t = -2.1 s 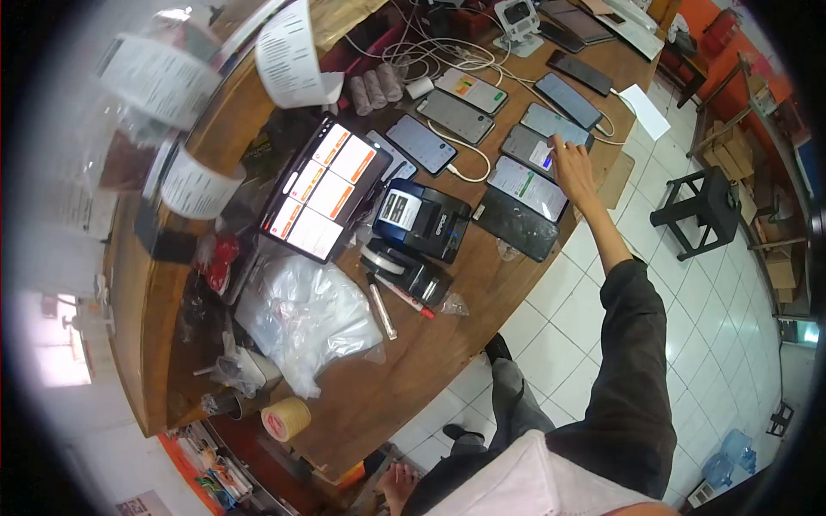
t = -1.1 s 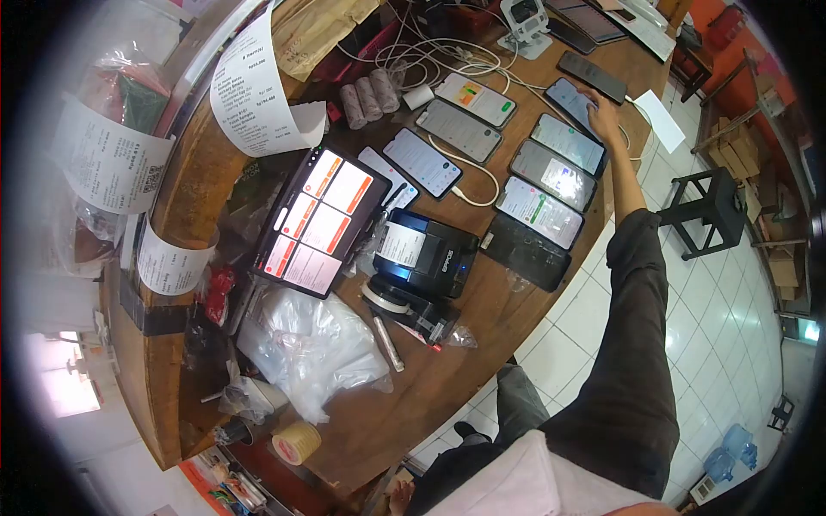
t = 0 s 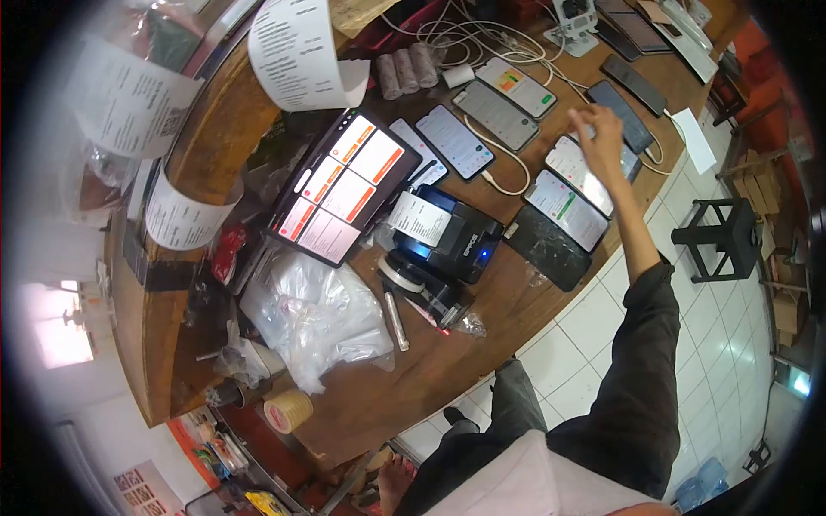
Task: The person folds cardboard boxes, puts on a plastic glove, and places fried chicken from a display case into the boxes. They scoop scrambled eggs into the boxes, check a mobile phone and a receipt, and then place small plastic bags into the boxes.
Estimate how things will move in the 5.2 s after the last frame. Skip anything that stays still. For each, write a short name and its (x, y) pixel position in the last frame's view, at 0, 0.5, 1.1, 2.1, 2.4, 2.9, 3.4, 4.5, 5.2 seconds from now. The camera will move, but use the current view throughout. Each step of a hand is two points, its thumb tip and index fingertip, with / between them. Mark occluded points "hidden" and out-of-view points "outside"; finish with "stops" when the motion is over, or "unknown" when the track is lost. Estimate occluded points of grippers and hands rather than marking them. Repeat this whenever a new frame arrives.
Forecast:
left hand: (387, 457)/(395, 452) (371, 488)/(376, 477) outside outside outside outside outside outside outside
right hand: (579, 116)/(579, 113) (327, 418)/(334, 419) outside (265, 509)/(265, 511) (258, 502)/(257, 504) (272, 507)/(270, 506) outside/(278, 515) (263, 510)/(266, 510) outside

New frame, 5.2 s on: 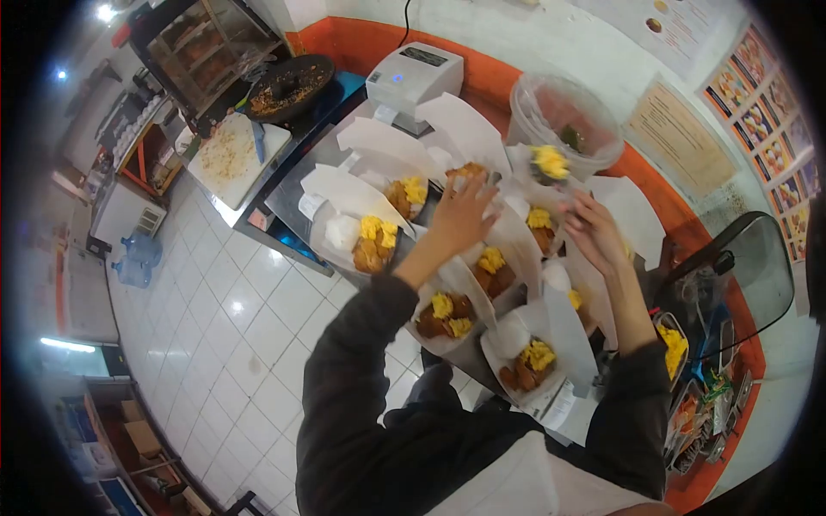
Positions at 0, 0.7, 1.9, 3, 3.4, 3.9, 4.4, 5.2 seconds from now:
metal egg scoop: (550, 166) (556, 137) hidden hidden hidden hidden hidden hidden
cardboard box of rice and chicken: hidden hidden (169, 137) (165, 174) (273, 198) (290, 176) (296, 180) (296, 180)
small white order label: hidden hidden hidden (299, 197) (304, 213) (304, 201) (297, 201) (298, 222)
left hand: (494, 213)/(495, 184) (382, 280)/(391, 251) (169, 165)/(169, 163) (150, 164)/(151, 165) (261, 164)/(267, 165) (273, 183)/(279, 173) (276, 191)/(280, 191) (287, 201)/(289, 198)
right hand: (581, 199)/(563, 188) (572, 197)/(570, 163) (219, 170)/(214, 158) (292, 195)/(292, 189) (292, 216)/(296, 211) (295, 207)/(304, 202) (279, 203)/(291, 201) (295, 223)/(306, 223)

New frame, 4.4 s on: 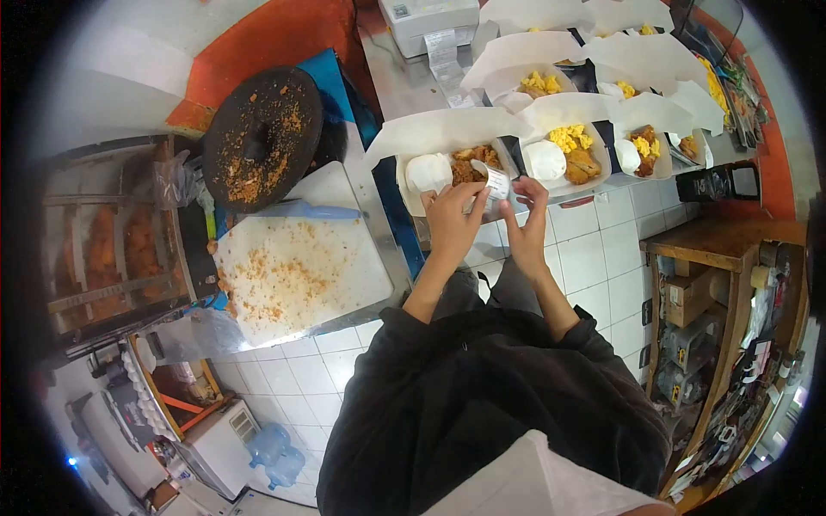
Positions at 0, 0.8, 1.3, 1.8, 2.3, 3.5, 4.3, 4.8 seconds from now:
small white order label: (498, 183) (489, 209) stops
left hand: (489, 193)/(485, 190) (491, 195)/(485, 191) (593, 253)/(602, 238) (683, 224)/(684, 213) (722, 162)/(722, 162) (722, 116)/(720, 122) stops
right hand: (508, 198)/(520, 181) (493, 212)/(501, 199) (587, 249)/(585, 239) (714, 234)/(708, 226) (742, 169)/(745, 167) (735, 112)/(733, 109) (732, 130)/(729, 123) (729, 110)/(726, 114)

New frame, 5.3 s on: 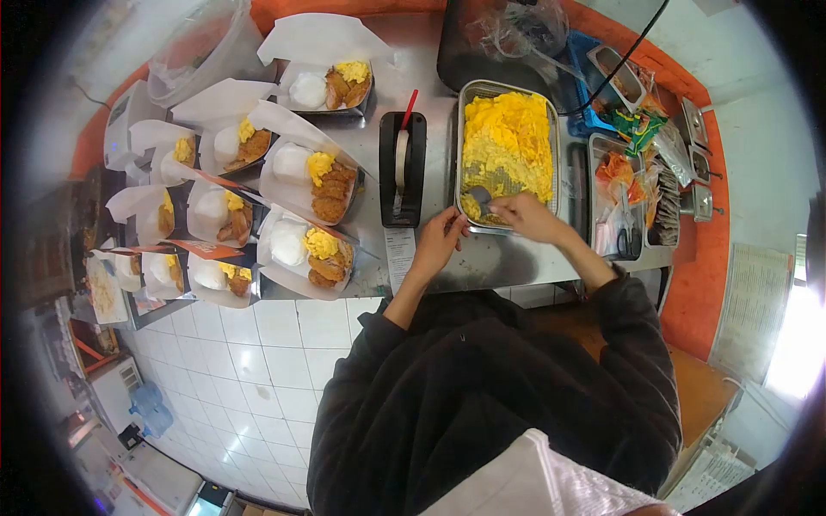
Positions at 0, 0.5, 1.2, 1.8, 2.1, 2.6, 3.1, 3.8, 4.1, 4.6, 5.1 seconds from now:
metal egg scoop: (479, 200) (512, 190) (482, 202) (523, 155) (184, 222) (132, 253) (98, 274) (522, 210) hidden hidden hidden
left hand: (463, 215)/(464, 223) (466, 214)/(467, 224) (466, 214)/(464, 223) (433, 275)/(436, 282) (266, 351)/(287, 359) (200, 391)/(214, 390) (171, 363)/(187, 365) (232, 345)/(246, 354) (458, 433)/(448, 431) (556, 475)/(552, 474) (559, 493)/(556, 490)
right hand: (495, 211)/(488, 198) (526, 209)/(521, 200) (505, 205)/(507, 209) (551, 190)/(541, 178) (192, 270)/(192, 255) (136, 265)/(131, 258) (111, 284)/(103, 280) (500, 258)/(513, 253) (544, 469)/(545, 470) outside outside

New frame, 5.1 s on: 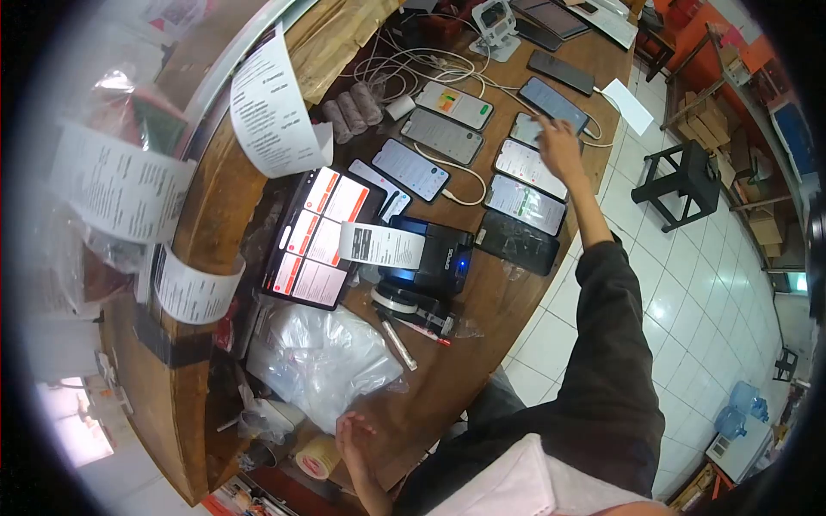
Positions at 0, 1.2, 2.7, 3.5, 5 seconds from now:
printed paper receipt: (382, 245) (382, 245) (402, 479) (371, 394) outside
left hand: (345, 417)/(352, 411) (363, 392)/(370, 387) (393, 489)/(386, 482) (357, 425)/(360, 427) outside
right hand: (544, 131)/(538, 117) (520, 140)/(513, 118) (411, 496)/(402, 483) (463, 386)/(452, 359) (379, 462)/(340, 446)

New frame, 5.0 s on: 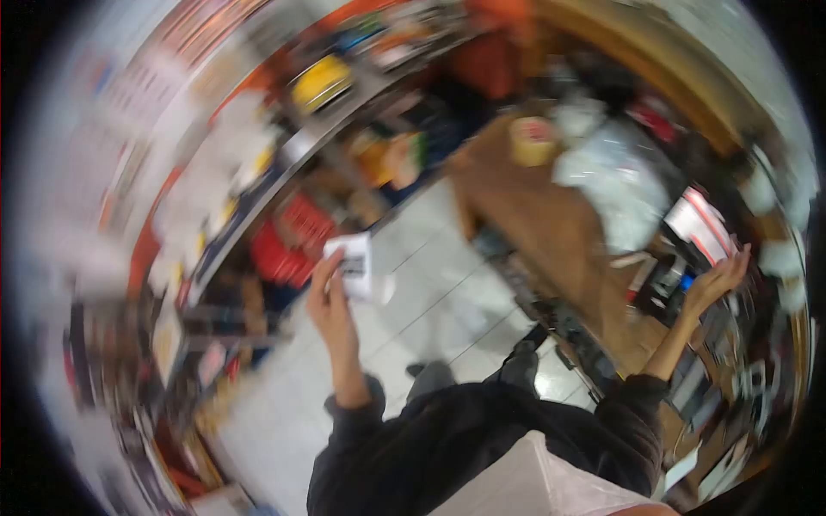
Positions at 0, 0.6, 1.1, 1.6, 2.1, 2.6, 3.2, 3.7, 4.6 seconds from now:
printed paper receipt: (351, 267) (156, 375) (130, 394) (77, 364) hidden hidden hidden hidden hidden
small plastic bags of green sauce: hidden hidden hidden hidden hidden hidden (169, 147) (188, 140) (186, 137)
left hand: (337, 271)/(339, 252) (145, 387)/(144, 372) (127, 392)/(122, 391) (73, 362)/(68, 362) (73, 360)/(71, 357) (116, 334)/(114, 328) (138, 229)/(142, 228) (155, 226)/(152, 226) (154, 237)/(154, 237)
right hand: (719, 256)/(731, 241) (288, 310)/(292, 312) (199, 337)/(195, 336) (217, 347)/(218, 345) (246, 361)/(250, 358) (249, 302)/(250, 297) (177, 175)/(177, 173) (186, 135)/(188, 134) (187, 134)/(185, 131)

